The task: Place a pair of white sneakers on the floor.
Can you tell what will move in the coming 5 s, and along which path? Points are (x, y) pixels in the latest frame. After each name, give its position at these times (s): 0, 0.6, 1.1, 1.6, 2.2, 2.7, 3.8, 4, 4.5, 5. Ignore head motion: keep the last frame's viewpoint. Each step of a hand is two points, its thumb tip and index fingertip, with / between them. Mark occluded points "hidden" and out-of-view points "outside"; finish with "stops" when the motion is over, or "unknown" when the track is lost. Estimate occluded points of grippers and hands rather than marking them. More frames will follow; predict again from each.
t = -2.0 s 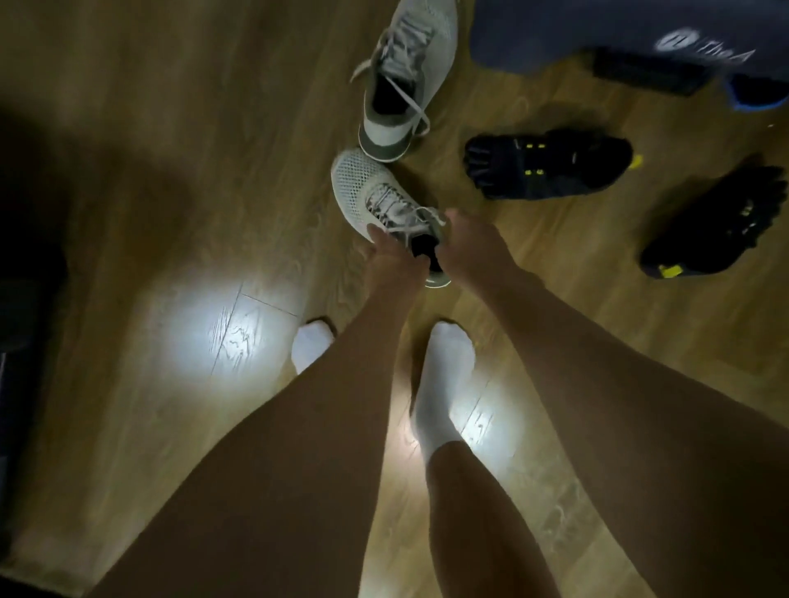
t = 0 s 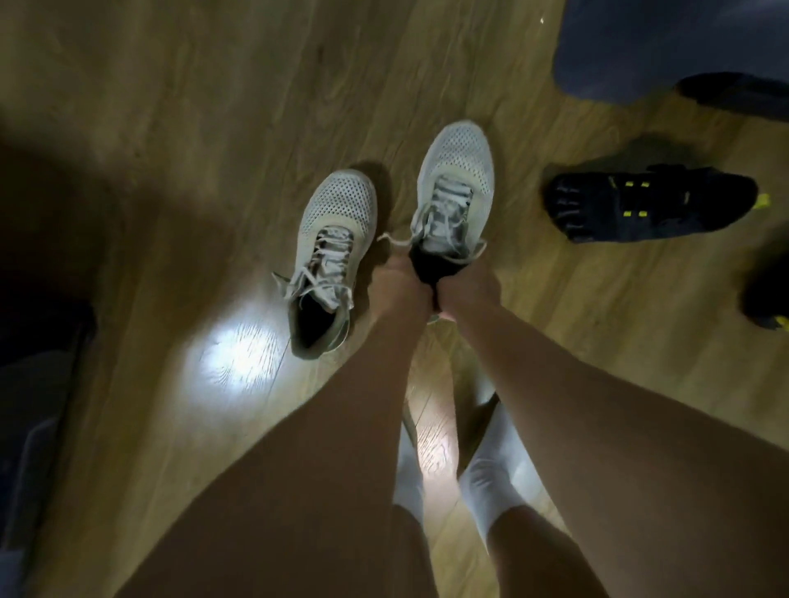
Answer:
white mesh sneaker (left): (329, 259) (331, 254) (350, 277) hidden hidden hidden outside outside outside outside
white mesh sneaker (right): (450, 210) (394, 280) (425, 298) hidden hidden hidden outside outside outside outside
left hand: (414, 277)/(406, 265) (310, 288)/(277, 260) (317, 311)/(312, 308) unknown
right hand: (434, 265)/(453, 261) (396, 321)/(419, 308) (444, 323)/(445, 326) unknown

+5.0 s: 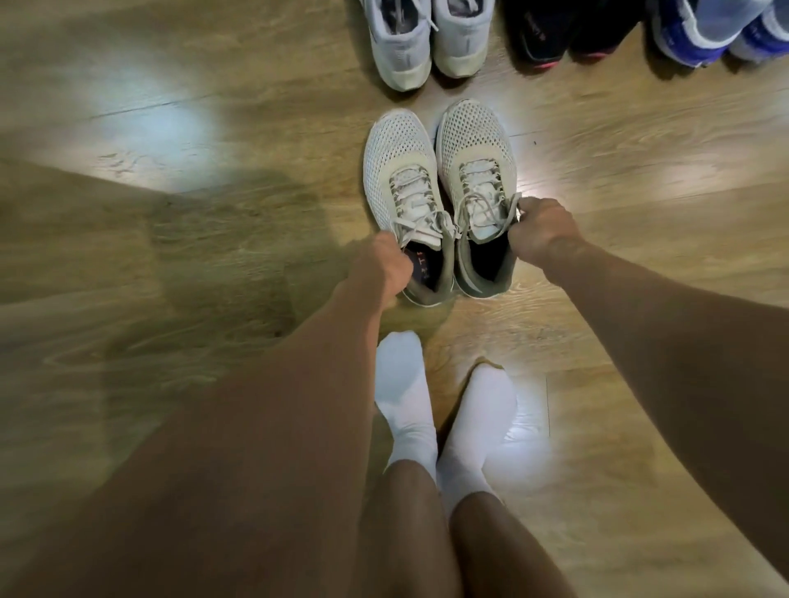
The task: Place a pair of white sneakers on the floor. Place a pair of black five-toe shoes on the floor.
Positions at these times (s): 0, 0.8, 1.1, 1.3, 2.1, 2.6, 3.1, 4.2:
white mesh sneaker (left): (409, 203) (407, 224) stops

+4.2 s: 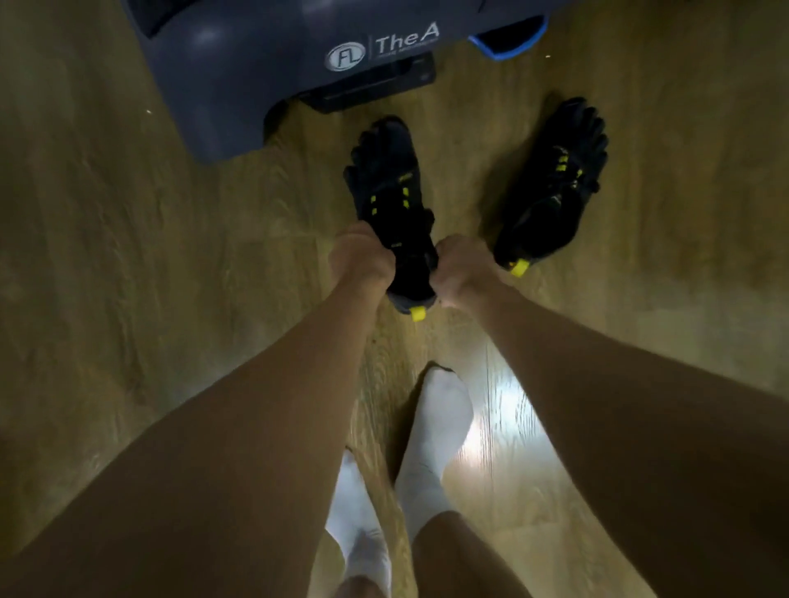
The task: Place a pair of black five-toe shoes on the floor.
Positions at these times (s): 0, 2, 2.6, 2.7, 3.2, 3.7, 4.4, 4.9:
black five-toe shoe (left): (394, 212) (405, 295) hidden hidden hidden hidden outside outside
black five-toe shoe (right): (554, 185) (484, 300) hidden hidden hidden hidden outside outside
left hand: (371, 250)/(358, 236) (374, 317)/(364, 305) unknown
right hand: (437, 274)/(442, 255) (536, 342)/(530, 335) unknown

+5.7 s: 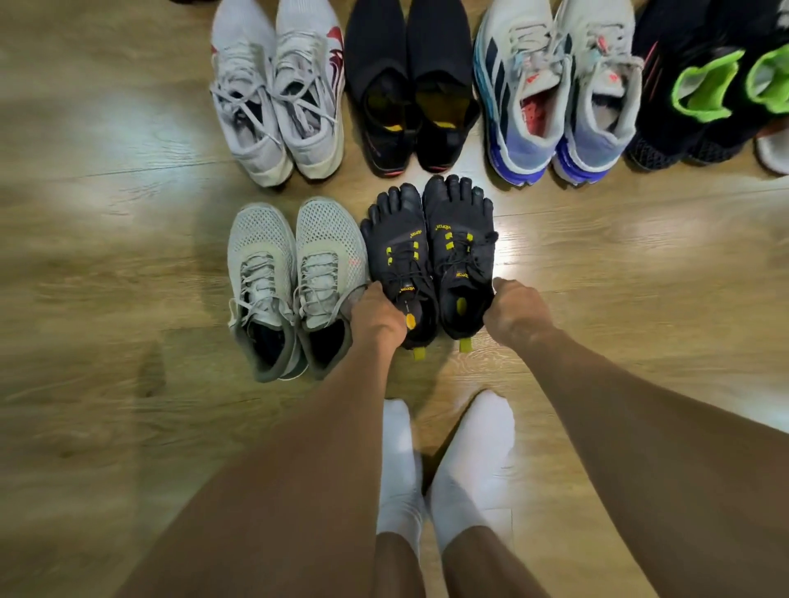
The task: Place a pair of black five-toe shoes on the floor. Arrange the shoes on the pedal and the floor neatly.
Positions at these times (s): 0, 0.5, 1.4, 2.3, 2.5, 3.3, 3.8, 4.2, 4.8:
left hand: (386, 308)/(372, 280) outside outside unknown
right hand: (499, 307)/(496, 286) outside unknown

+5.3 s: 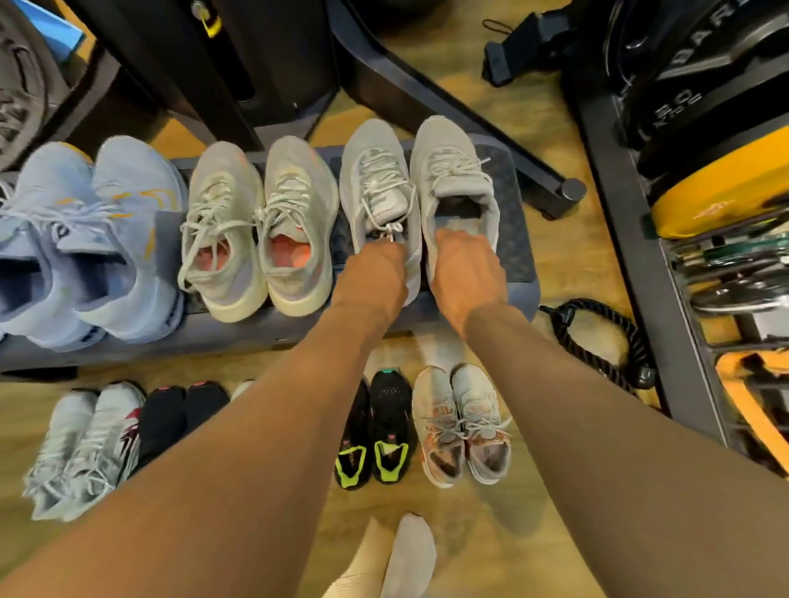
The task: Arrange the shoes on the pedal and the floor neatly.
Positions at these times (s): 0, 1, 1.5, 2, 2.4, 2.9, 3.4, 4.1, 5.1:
black sneaker with neon green lining (left): (353, 441) (353, 441) (353, 441) (353, 441) (349, 425) stops
striped running shoe with blue heel (left): (242, 420) (242, 420) (242, 420) (242, 420) (242, 420) (242, 420) (257, 422) (264, 429) (256, 449)
black slip-on with yellow insole (left): (160, 423) (160, 423) (160, 423) (160, 423) (160, 423) (160, 423) (160, 423) (160, 423) (164, 439)
black slip-on with yellow insole (right): (205, 404) (205, 404) (205, 404) (205, 404) (205, 404) (205, 404) (205, 404) (205, 404) (208, 427)
left hand: (387, 272)/(390, 268) (471, 502)/(460, 472) (449, 476)/(452, 466) (444, 493)/(442, 476) (361, 484)/(357, 466) (362, 494)/(360, 478) (259, 503)/(251, 485) (250, 520)/(258, 498) (172, 499)/(175, 486)
right hand: (455, 257)/(445, 242) (478, 502)/(479, 486) unknown

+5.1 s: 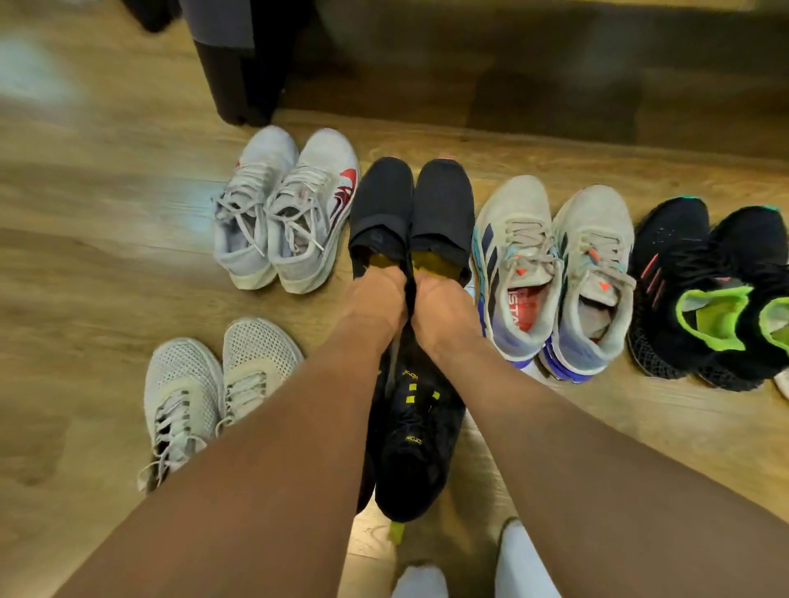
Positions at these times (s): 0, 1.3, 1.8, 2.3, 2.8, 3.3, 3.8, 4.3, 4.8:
white mesh sneaker (left): (181, 407) (181, 407) (181, 407) (178, 433) (176, 433) (187, 423) (181, 426) stops
white mesh sneaker (right): (256, 370) (256, 370) (256, 370) (257, 416) (254, 417) (256, 438) (234, 493) stops
black five-toe shoe (left): (374, 432) (374, 432) (374, 432) (374, 432) (374, 432) (374, 432) (374, 432) (352, 412) (349, 426)
black five-toe shoe (right): (419, 432) (419, 432) (419, 432) (419, 432) (419, 432) (419, 432) (419, 432) (426, 412) (425, 433)
white sneaker with red logo (left): (251, 206) (252, 214) (250, 215) (245, 226) stops
white sneaker with red logo (right): (313, 210) (314, 206) (309, 219) (311, 229) stops
left hand: (399, 292)/(395, 282) (239, 267)/(243, 265) (234, 272)/(242, 264) (213, 458)/(198, 425) (228, 504)/(213, 488) (204, 485)/(208, 457) (237, 485)/(237, 453) (360, 519)/(370, 485) (354, 530)/(365, 504)
right hand: (419, 298)/(416, 280) (289, 269)/(284, 252) (295, 287)/(284, 272) (223, 479)/(235, 452) (234, 513)/(249, 489) (212, 518)/(231, 479) (255, 489)/(264, 479) (390, 532)/(394, 495) (394, 548)/(392, 525)

